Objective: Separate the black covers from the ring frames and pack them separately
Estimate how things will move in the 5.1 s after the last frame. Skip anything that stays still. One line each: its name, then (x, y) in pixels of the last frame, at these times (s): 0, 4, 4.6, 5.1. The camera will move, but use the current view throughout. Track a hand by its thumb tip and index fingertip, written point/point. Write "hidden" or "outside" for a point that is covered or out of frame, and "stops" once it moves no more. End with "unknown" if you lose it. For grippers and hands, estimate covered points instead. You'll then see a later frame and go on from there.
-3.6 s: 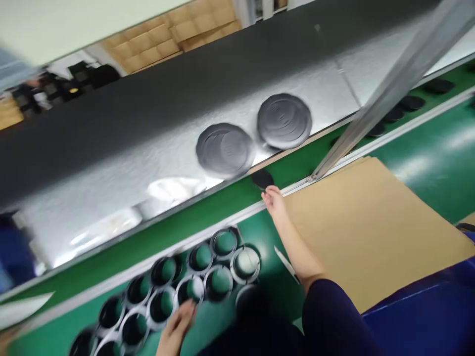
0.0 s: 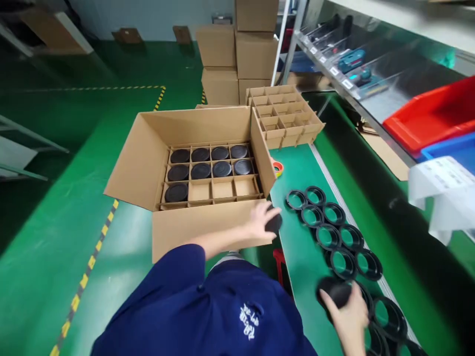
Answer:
black round vent cover: (273, 222) hidden (248, 183) (248, 183)
black round vent cover: hidden outside (393, 332) (404, 355)
left hand: (274, 238)/(280, 212) outside (426, 321)/outside (431, 334)/outside

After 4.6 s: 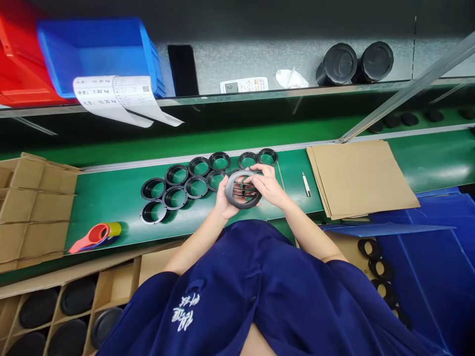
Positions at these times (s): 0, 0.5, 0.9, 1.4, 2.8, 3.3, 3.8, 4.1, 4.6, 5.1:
black round vent cover: (243, 189) (254, 187) (252, 194) (265, 156) (278, 159) stops
black round vent cover: hidden hidden hidden hidden hidden (345, 138) (267, 185) (232, 183) (232, 197) (240, 193)
left hand: (229, 175)/(248, 171) (238, 172)/(258, 177) (249, 179)/(262, 183) (227, 185)/(236, 187) unknown
right hand: (252, 179)/(244, 184) (274, 178)/(261, 172) (250, 209)/(249, 179) (258, 165)/(265, 147) (369, 121)/(369, 123) (356, 143)/(355, 141) (264, 167)/(256, 165) (247, 183)/(239, 176) (251, 179)/(237, 183) (248, 202)/(239, 187)

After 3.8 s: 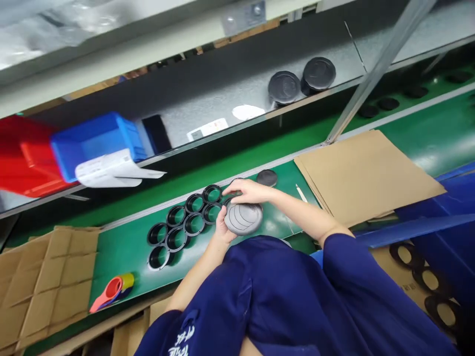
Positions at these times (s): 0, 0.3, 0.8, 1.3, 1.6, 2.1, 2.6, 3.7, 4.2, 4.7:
black round vent cover: (243, 217) (208, 222) (210, 235) (221, 227) (233, 226) (232, 219) (232, 222) (256, 205) (262, 205) outside
black ring frame: (253, 200) (253, 200) (253, 200) (253, 200) (253, 200) hidden hidden hidden hidden outside
left hand: (226, 203)/(243, 201) (200, 232)/(193, 208) (177, 239)/(190, 223) (198, 226)/(209, 214) (211, 222)/(220, 213) (207, 214)/(219, 202) (208, 216)/(218, 205) (234, 235)/(235, 233) (279, 222)/(273, 201) (158, 351)/outside
right hand: (233, 201)/(227, 200) (218, 221)/(212, 215) (219, 217)/(212, 221) (225, 239)/(219, 224) (232, 238)/(229, 218) (237, 213)/(229, 212) (241, 219)/(231, 209) (245, 211)/(246, 196) (267, 187)/(262, 173) unknown

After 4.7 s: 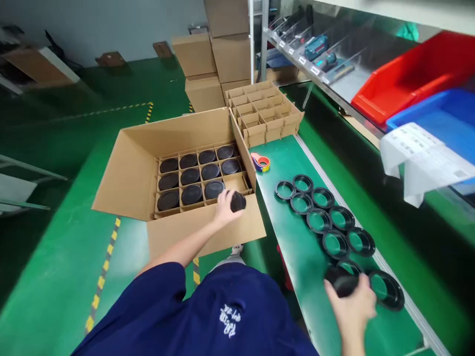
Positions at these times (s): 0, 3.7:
black round vent cover: (237, 202) (212, 183)
left hand: (244, 212)/(237, 190) (183, 218)/(186, 208)

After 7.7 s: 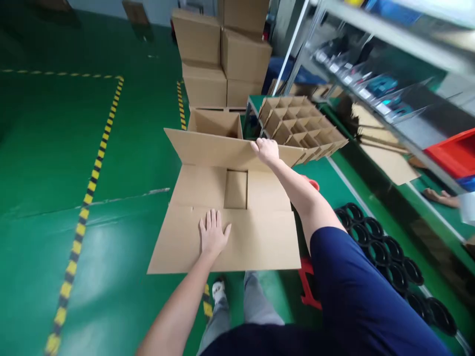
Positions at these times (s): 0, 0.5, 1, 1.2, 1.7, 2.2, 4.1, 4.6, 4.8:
large cardboard box with flaps: (234, 203) (221, 216) (238, 218) (218, 216) (242, 219) (241, 216) hidden (244, 213) (251, 218)
red and blue tape dispenser: (312, 184) (312, 184) (312, 184) (312, 184) (294, 171) (183, 200) (188, 207) (189, 207) (207, 208)
left hand: (229, 224)/(219, 211) (223, 224)/(211, 211) (238, 200)/(229, 187) (235, 196)/(226, 185) (239, 199)/(229, 186) (238, 199)/(235, 186) unknown
right hand: (255, 140)/(258, 141) (245, 215)/(245, 201) (262, 214)/(261, 201) (274, 196)/(272, 190) (287, 176)/(292, 178) (179, 203)/(188, 203) (184, 207)/(199, 206) (182, 210)/(196, 208) (204, 211)/(216, 211)

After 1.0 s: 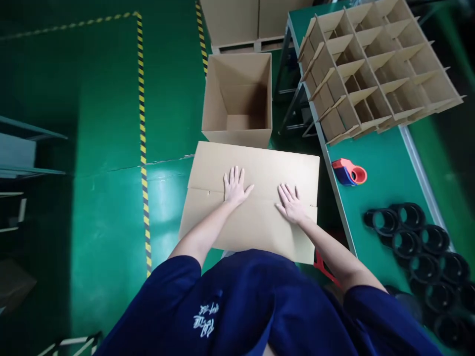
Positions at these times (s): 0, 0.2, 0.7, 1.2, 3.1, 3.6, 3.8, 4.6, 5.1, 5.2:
large cardboard box with flaps: (251, 201) (233, 197) (252, 201) (245, 200) hidden (245, 197) (259, 200) (245, 195) (250, 191) (253, 190)
red and blue tape dispenser: (349, 173) (349, 173) (323, 157) (190, 190) (197, 196) (198, 196) (214, 199) (319, 207) (350, 209) (354, 211)
right hand: (274, 205)/(276, 189) (291, 186)/(290, 177) (311, 164)/(319, 165) (188, 194)/(198, 191) (193, 197)/(208, 196) (193, 199)/(206, 196) (212, 203)/(224, 202) (318, 210)/(324, 209) (354, 215)/(359, 215) (358, 217)/(361, 217)

